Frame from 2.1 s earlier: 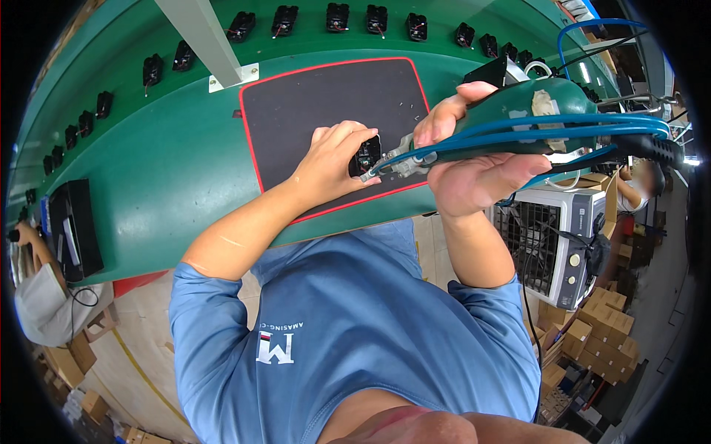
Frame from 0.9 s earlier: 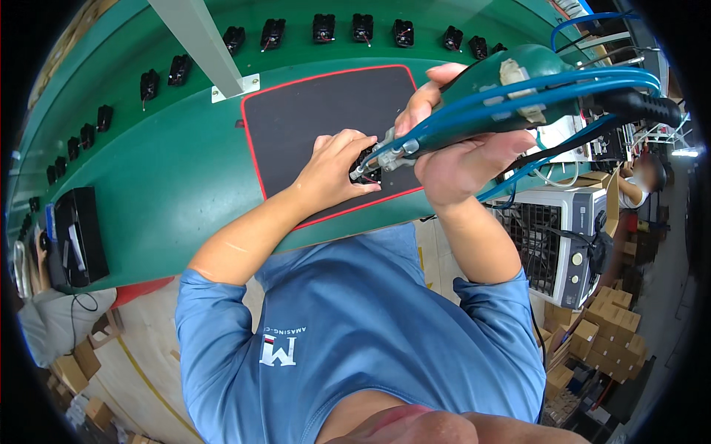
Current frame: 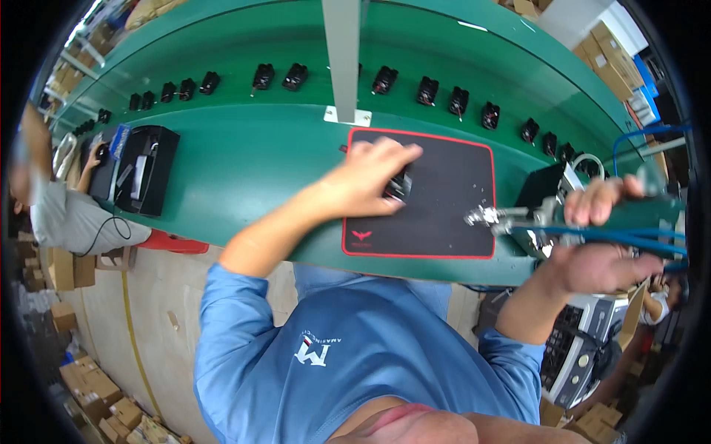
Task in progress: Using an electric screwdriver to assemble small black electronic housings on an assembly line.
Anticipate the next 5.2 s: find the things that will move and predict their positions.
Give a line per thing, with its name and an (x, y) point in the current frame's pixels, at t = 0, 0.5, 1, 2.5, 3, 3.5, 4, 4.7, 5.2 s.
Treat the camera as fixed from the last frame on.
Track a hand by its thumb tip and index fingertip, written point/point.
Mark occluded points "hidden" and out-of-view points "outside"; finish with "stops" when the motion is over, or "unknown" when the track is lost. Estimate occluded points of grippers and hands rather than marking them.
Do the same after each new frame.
green electric screwdriver: (617, 220) (587, 243) (585, 241) (546, 221) (584, 227) (537, 209) (530, 211) (589, 236) (582, 238)
small black housing: (398, 184) (229, 84) (214, 84) stops
small black housing: (262, 77) (262, 77) (251, 83) (433, 230) (434, 231) (433, 238) (435, 237) (241, 83) (238, 84)
left hand: (388, 198)/(409, 150) (224, 98)/(237, 65) (231, 98)/(261, 71) (433, 254)/(446, 210) (432, 255)/(445, 210) (433, 255)/(447, 214) (433, 254)/(446, 213) (242, 97)/(251, 76) (243, 98)/(262, 64)
right hand: (650, 278)/(617, 170) (605, 272)/(571, 211) (603, 271)/(572, 210) (571, 267)/(513, 180) (609, 288)/(546, 170) (566, 256)/(496, 175) (554, 258)/(491, 177) (615, 273)/(576, 203) (603, 272)/(567, 207)

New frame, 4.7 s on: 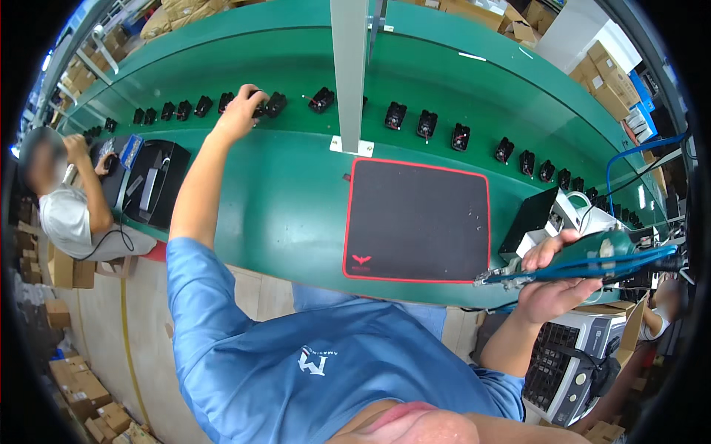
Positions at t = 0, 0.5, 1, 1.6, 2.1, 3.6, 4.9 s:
green electric screwdriver: (578, 259) (572, 261) (564, 233) (561, 231) (562, 226) (573, 189) (568, 194)
small black housing: (258, 107) (260, 113) (266, 126) stops
small black housing: (276, 104) (276, 104) (307, 175) (424, 257) (423, 257) (425, 255) (427, 250)
left hand: (258, 120)/(267, 100) (258, 120)/(278, 89) (316, 194)/(314, 148) (423, 279)/(433, 236) (424, 278)/(432, 236) (425, 276)/(434, 235) (427, 274)/(436, 230)
right hand: (604, 292)/(566, 228) (592, 292)/(558, 233) (590, 272)/(547, 198) (594, 268)/(534, 192) (607, 273)/(537, 179) (621, 213)/(572, 145) (608, 218)/(557, 158)

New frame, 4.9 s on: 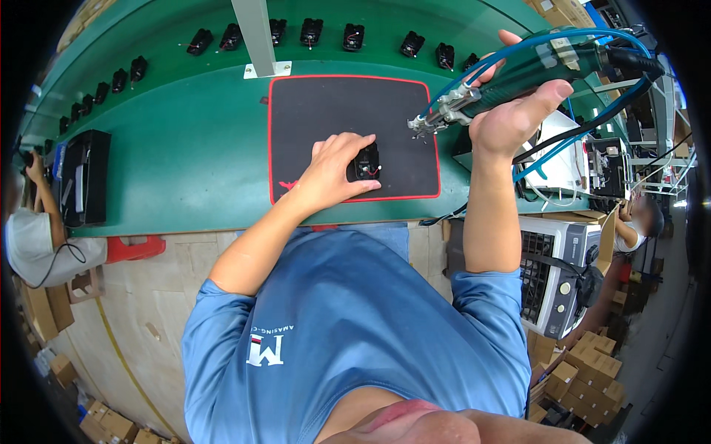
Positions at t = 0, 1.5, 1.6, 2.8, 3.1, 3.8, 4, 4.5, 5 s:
green electric screwdriver: (522, 73) (486, 107) (497, 107) (457, 110) (571, 84) (529, 140) (531, 150) (533, 104) (520, 105)
small black housing: (366, 162) (366, 165) (367, 166) (368, 171) (364, 164) (251, 106) (216, 91) (142, 65) (142, 65)
small black housing: (200, 42) (200, 42) (200, 42) (200, 42) (200, 42) (200, 42) (200, 42) (182, 75) (371, 163)
left hand: (372, 190)/(373, 140) (376, 191)/(374, 142) (376, 192)/(374, 142) (375, 193)/(374, 145) (370, 191)/(366, 129) (146, 82)/(151, 53) (164, 73)/(183, 29) (182, 108)/(168, 67) (380, 186)/(379, 141)
right hand: (578, 98)/(502, 38) (544, 148)/(445, 77) (554, 147)/(453, 69) (503, 155)/(414, 90) (647, 149)/(549, 23) (553, 170)/(506, 113) (559, 181)/(511, 120) (564, 135)/(496, 70) (566, 142)/(478, 68)

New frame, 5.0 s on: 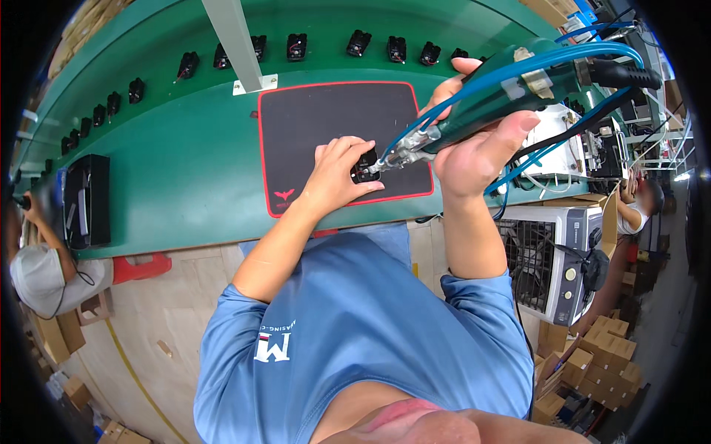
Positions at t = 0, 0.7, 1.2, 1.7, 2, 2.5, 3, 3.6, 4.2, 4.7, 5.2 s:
green electric screwdriver: (500, 94) (466, 110) (519, 77) (444, 96) (444, 99) (442, 101) (444, 104) (541, 82) (515, 99) (499, 84) (499, 75)
small black housing: (364, 166) (362, 168) (366, 172) (366, 175) (366, 175) (367, 176) (367, 177) (368, 171) (205, 114) (132, 97) (132, 97)
left hand: (376, 188)/(372, 144) (378, 192)/(370, 147) (374, 197)/(371, 148) (376, 198)/(373, 153) (375, 197)/(373, 151) (374, 198)/(373, 153) (375, 198)/(372, 152) (376, 197)/(370, 138) (219, 130)/(205, 90) (128, 112)/(127, 82) (387, 179)/(380, 145)
right hand: (549, 125)/(456, 62) (501, 148)/(421, 93) (593, 129)/(454, 31) (485, 127)/(408, 73) (486, 130)/(405, 79) (485, 133)/(403, 80) (487, 137)/(402, 81) (612, 130)/(506, 29) (544, 116)/(488, 68) (523, 112)/(465, 66) (537, 103)/(455, 50)

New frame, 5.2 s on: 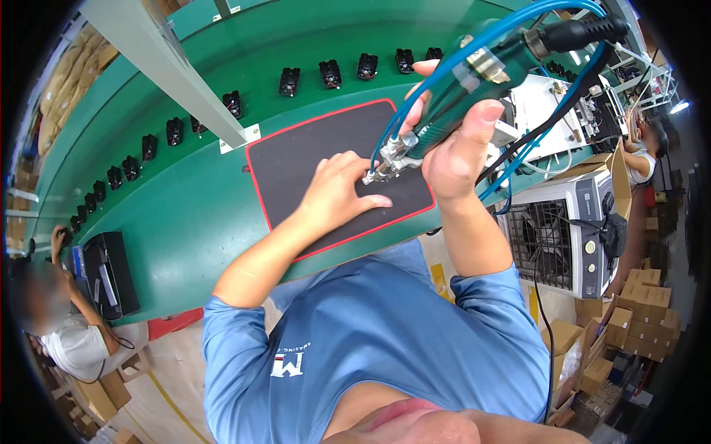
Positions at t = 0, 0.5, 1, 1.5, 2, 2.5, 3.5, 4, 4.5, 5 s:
green electric screwdriver: (467, 87) (459, 88) (460, 88) (458, 82) (464, 83) (489, 110) (486, 114) (448, 130) (428, 138) (469, 124)
small black housing: (149, 147) (149, 147) (149, 147) (149, 147) (149, 147) (149, 147) (187, 206) (349, 203) stops
left hand: (386, 203)/(373, 170) (386, 191)/(377, 177) (386, 189)/(382, 176) (389, 181)/(371, 176) (376, 181)/(373, 176) (338, 167)/(327, 154) (209, 213)/(188, 182) (363, 218)/(354, 175) stops
right hand: (512, 111)/(417, 68) (486, 110)/(420, 70) (484, 109)/(423, 73) (494, 111)/(418, 62) (479, 110)/(427, 69) (536, 127)/(461, 80) (531, 143)/(456, 88) (505, 162)/(389, 106) (485, 170)/(379, 121) (542, 177)/(410, 81)

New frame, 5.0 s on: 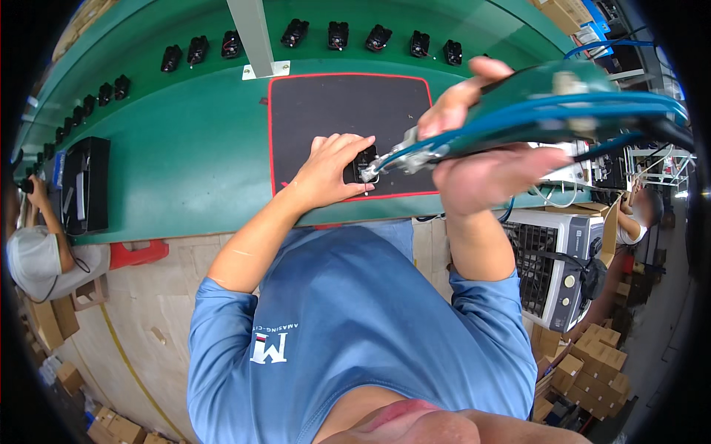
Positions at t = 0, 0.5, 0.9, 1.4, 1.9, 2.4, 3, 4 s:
green electric screwdriver: (522, 111) (462, 110) (452, 106) (547, 115) (541, 136) (529, 93) (485, 118) (487, 107)
small black housing: (361, 165) (363, 174) (362, 171) (158, 92) (145, 85) (131, 77) stops
small black housing: (171, 58) (171, 58) (171, 58) (171, 58) (171, 58) (174, 113) (358, 168) (362, 176)
left hand: (366, 189)/(372, 140) (367, 193)/(374, 148) (365, 191)/(371, 145) (162, 96)/(161, 70) (152, 88)/(159, 51) (190, 124)/(175, 77) (368, 192)/(368, 143) (371, 196)/(370, 147)
right hand: (577, 176)/(474, 58) (517, 150)/(421, 78) (496, 146)/(404, 85) (590, 150)/(516, 79) (570, 166)/(515, 105) (566, 127)/(494, 57) (527, 160)/(431, 85) (542, 154)/(429, 70)

